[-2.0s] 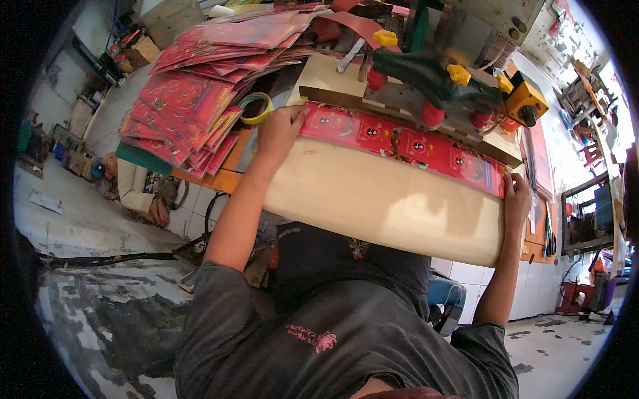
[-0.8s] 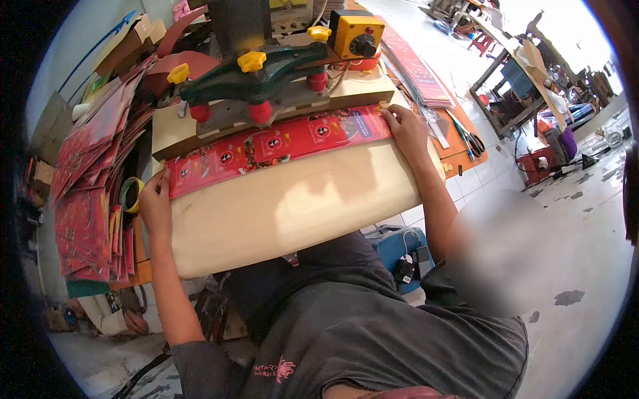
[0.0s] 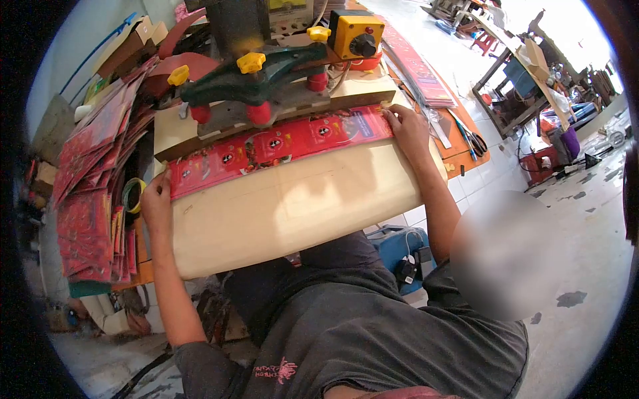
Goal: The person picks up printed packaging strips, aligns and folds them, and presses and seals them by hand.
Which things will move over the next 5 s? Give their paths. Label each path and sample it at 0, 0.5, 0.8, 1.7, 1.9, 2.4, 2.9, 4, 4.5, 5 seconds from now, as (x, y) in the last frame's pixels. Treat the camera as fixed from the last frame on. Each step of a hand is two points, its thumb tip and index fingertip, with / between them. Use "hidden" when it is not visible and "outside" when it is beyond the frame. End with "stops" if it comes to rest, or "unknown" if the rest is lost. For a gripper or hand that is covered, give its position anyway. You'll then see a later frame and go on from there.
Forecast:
left hand: (168, 171)/(166, 170) (164, 182)/(163, 179) (171, 198)/(169, 192) (261, 203)/(248, 179) (259, 204)/(250, 182) (260, 203)/(251, 183) (259, 203)/(251, 184) (257, 205)/(254, 192) stops
right hand: (385, 111)/(389, 110) (388, 112)/(387, 110) (391, 127)/(388, 121) (312, 181)/(320, 152) (313, 181)/(320, 151) unknown

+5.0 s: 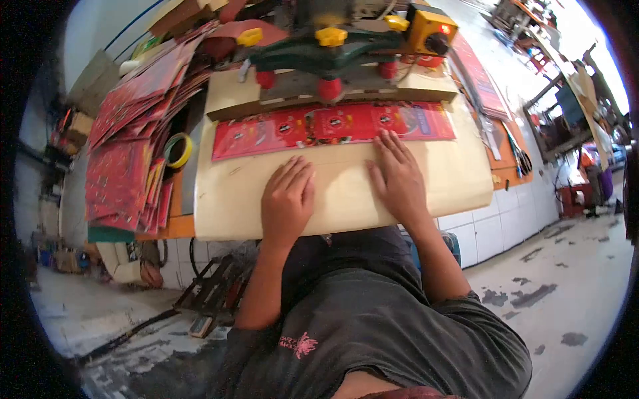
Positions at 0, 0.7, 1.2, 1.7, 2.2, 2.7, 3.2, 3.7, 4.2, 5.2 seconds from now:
left hand: (311, 178)/(312, 166) (310, 177)/(310, 165) (311, 180)/(311, 170) (312, 180)/(312, 172) (232, 154)/(223, 135) (231, 149)/(223, 137) (220, 147)/(216, 134) (190, 133)/(206, 122) (197, 134)/(209, 122) (198, 137)/(209, 126)

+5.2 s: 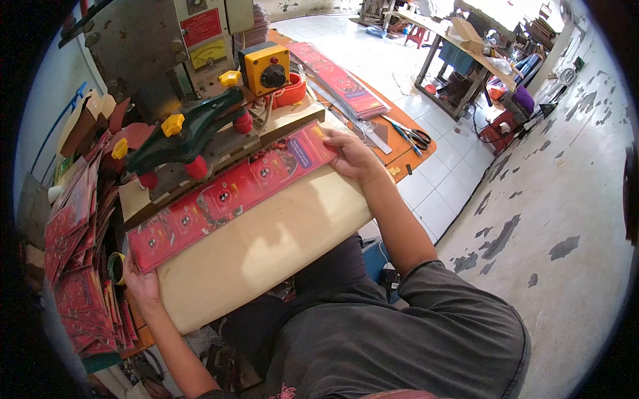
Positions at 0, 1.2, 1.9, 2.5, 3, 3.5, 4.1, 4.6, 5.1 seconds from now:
red printed packaging strip in clear plastic sleeve: (226, 197) (237, 235) (271, 224) (267, 234) (270, 231) (267, 228) stops
left hand: (127, 251)/(132, 238) (120, 295)/(122, 293) (135, 297)/(144, 299) (151, 296)/(156, 296) (159, 302)/(153, 290) (163, 302)/(155, 292) (161, 300)/(159, 294) (158, 300)/(158, 293) (161, 298)/(156, 290)
right hand: (324, 137)/(311, 128) (333, 153)/(334, 155) (197, 273)/(193, 262) (166, 301)/(167, 294) (161, 306)/(163, 297) (161, 304)/(158, 294) (163, 306)/(159, 291) stops

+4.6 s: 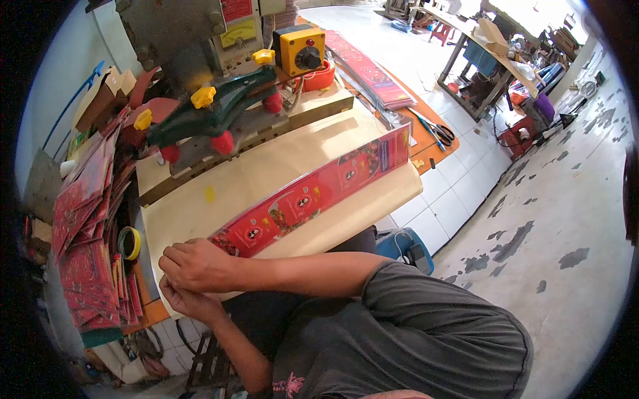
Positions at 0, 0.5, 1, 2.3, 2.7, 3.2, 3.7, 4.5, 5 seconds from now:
red printed packaging strip in clear plastic sleeve: (291, 207) (289, 207) (234, 246) (276, 274) (277, 272) (282, 274) (278, 274) (283, 289) (284, 300)
left hand: (169, 277)/(170, 270) (173, 274)/(168, 266) (132, 320)/(133, 312) (284, 179)/(282, 170) (286, 178)/(283, 172) (288, 182)/(279, 180) (292, 179)/(289, 175) (305, 228)/(293, 218) (310, 265)/(299, 258)
right hand: (176, 279)/(176, 266) (176, 280)/(173, 264) (306, 165)/(311, 128) (328, 185)/(320, 181) (330, 186)/(322, 182) (327, 195)/(323, 188) (330, 200)/(321, 190) (338, 230)/(323, 217) (343, 255)/(326, 251)

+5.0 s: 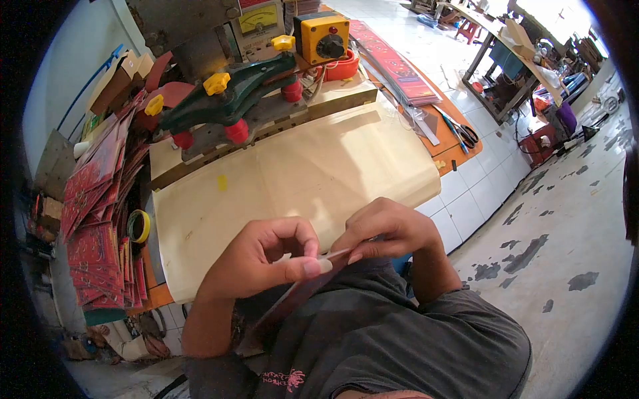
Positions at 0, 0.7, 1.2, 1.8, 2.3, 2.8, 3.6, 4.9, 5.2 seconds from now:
red printed packaging strip in clear plastic sleeve: (289, 302) (342, 286) (353, 314) (349, 339) (355, 317) (354, 315) (319, 283) (330, 305) (332, 308)
left hand: (318, 269)/(308, 261) (342, 305)/(329, 298) (347, 331)/(334, 324) (338, 361)/(325, 350) (347, 339)/(337, 327) (347, 337)/(339, 326) (309, 290)/(294, 284) (322, 322)/(309, 314) (324, 323)/(315, 314)
right hand: (354, 259)/(337, 253) (357, 282)/(341, 278) (364, 310)/(352, 302) (367, 332)/(354, 325) (366, 311)/(349, 309) (363, 307)/(348, 307) (342, 286)/(336, 279) (345, 301)/(325, 302) (349, 301)/(327, 304)

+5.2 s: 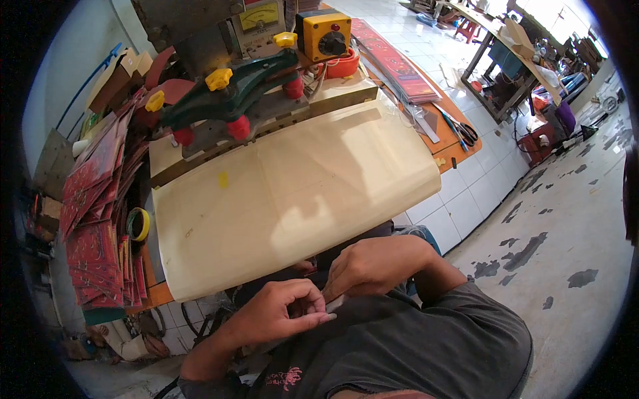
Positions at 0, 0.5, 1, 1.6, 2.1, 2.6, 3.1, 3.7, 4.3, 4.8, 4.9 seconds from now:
red printed packaging strip in clear plastic sleeve: (334, 304) (340, 303) (337, 304) (333, 308) (332, 326) (331, 332) (279, 286) (241, 257) (166, 256) (143, 258) (142, 258)
left hand: (326, 320)/(317, 311) (333, 319)/(324, 311) (330, 316)/(320, 307) (330, 312)/(319, 305) (329, 333)/(317, 326) (328, 341)/(319, 333) (272, 276)/(260, 274) (252, 279)/(238, 272) (230, 272)/(209, 255) (222, 280)/(193, 256) (222, 281)/(194, 257)
right hand: (351, 297)/(329, 300) (357, 295)/(336, 298) (354, 297)/(331, 299) (341, 312)/(338, 301) (342, 325)/(332, 322) (343, 332)/(332, 328) (350, 185)/(342, 201) (348, 173)/(331, 186) (280, 240)/(272, 236) (296, 237)/(293, 234) (298, 238)/(295, 234)

